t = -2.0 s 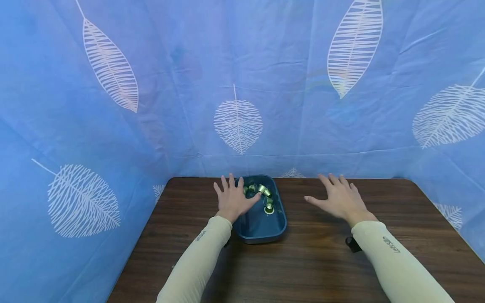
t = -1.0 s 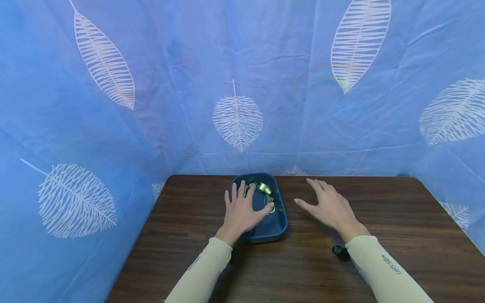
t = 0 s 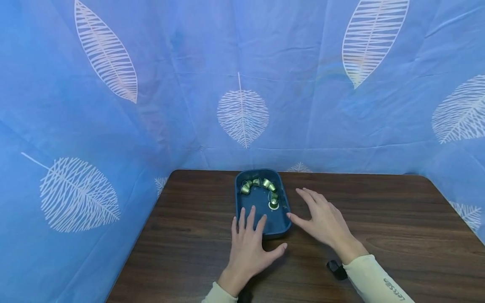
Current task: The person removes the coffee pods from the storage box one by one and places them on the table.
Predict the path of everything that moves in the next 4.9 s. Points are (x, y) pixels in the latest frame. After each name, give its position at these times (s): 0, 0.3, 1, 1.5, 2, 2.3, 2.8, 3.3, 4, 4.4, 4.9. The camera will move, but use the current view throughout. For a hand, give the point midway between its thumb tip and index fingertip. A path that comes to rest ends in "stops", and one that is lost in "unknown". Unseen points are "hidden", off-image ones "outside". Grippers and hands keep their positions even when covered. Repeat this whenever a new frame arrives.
left hand: (281, 230) (281, 222) (278, 222) stops
right hand: (299, 201) (297, 203) (293, 206) (287, 208) (290, 209) (294, 208) (295, 208) unknown

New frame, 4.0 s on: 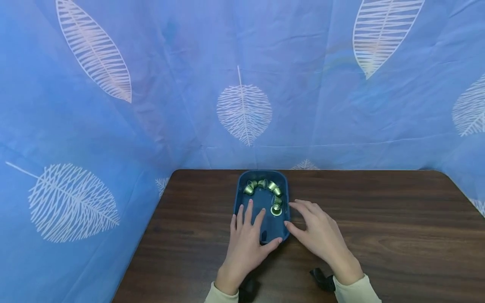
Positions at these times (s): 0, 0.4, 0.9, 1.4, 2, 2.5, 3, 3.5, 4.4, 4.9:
green coffee pod with silver lid: (277, 209) (277, 209) (277, 209) (277, 209) (277, 209) hidden hidden hidden (273, 219) (273, 216)
right hand: (293, 213) (284, 213) (283, 214) (283, 214) (281, 214) (276, 214) stops

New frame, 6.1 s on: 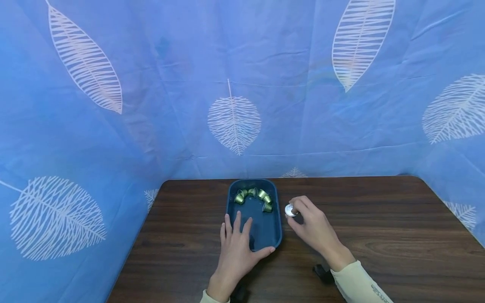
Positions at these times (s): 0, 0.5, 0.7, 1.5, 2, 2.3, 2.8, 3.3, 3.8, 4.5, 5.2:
green coffee pod with silver lid: (291, 211) (299, 218) (300, 221) (325, 224) (323, 227) (320, 223) (319, 218) (321, 206) stops
right hand: (295, 215) (302, 222) (303, 223) (326, 229) (326, 232) (324, 228) (324, 223) (325, 210) (325, 208) (304, 210) (284, 216)

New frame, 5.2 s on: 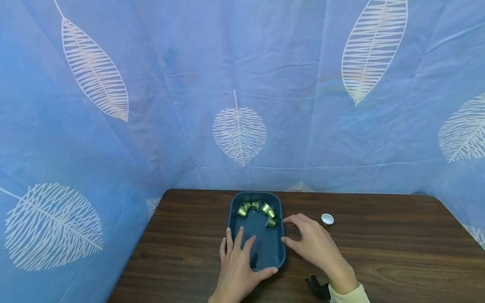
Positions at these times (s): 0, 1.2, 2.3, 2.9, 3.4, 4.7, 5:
right hand: (288, 232) (276, 245) (275, 243) (275, 244) (272, 226) stops

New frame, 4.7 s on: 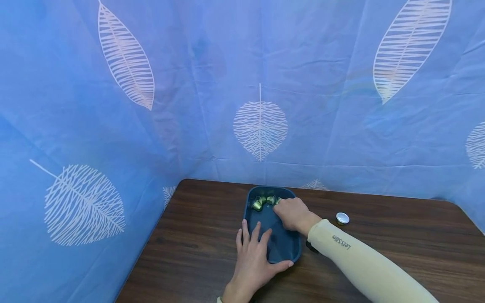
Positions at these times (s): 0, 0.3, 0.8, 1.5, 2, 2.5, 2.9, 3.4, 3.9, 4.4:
green coffee pod with silver lid: hidden hidden (285, 213) (289, 212) (296, 206) (307, 206) (310, 213) (315, 217) (319, 223) (320, 228)
right hand: (286, 218) (286, 219) (286, 214) (290, 215) (298, 211) (311, 211) (313, 217) (317, 220) (320, 226) (323, 231)

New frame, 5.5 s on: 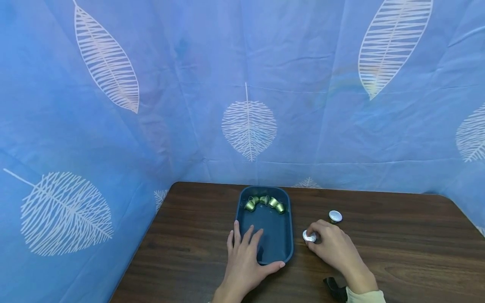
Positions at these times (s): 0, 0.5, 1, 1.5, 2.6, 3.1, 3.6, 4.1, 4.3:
green coffee pod with silver lid: (309, 237) (308, 237) (311, 234) (312, 234) (313, 222) (314, 217) stops
right hand: (312, 241) (312, 242) (314, 239) (313, 238) (316, 228) (317, 222) stops

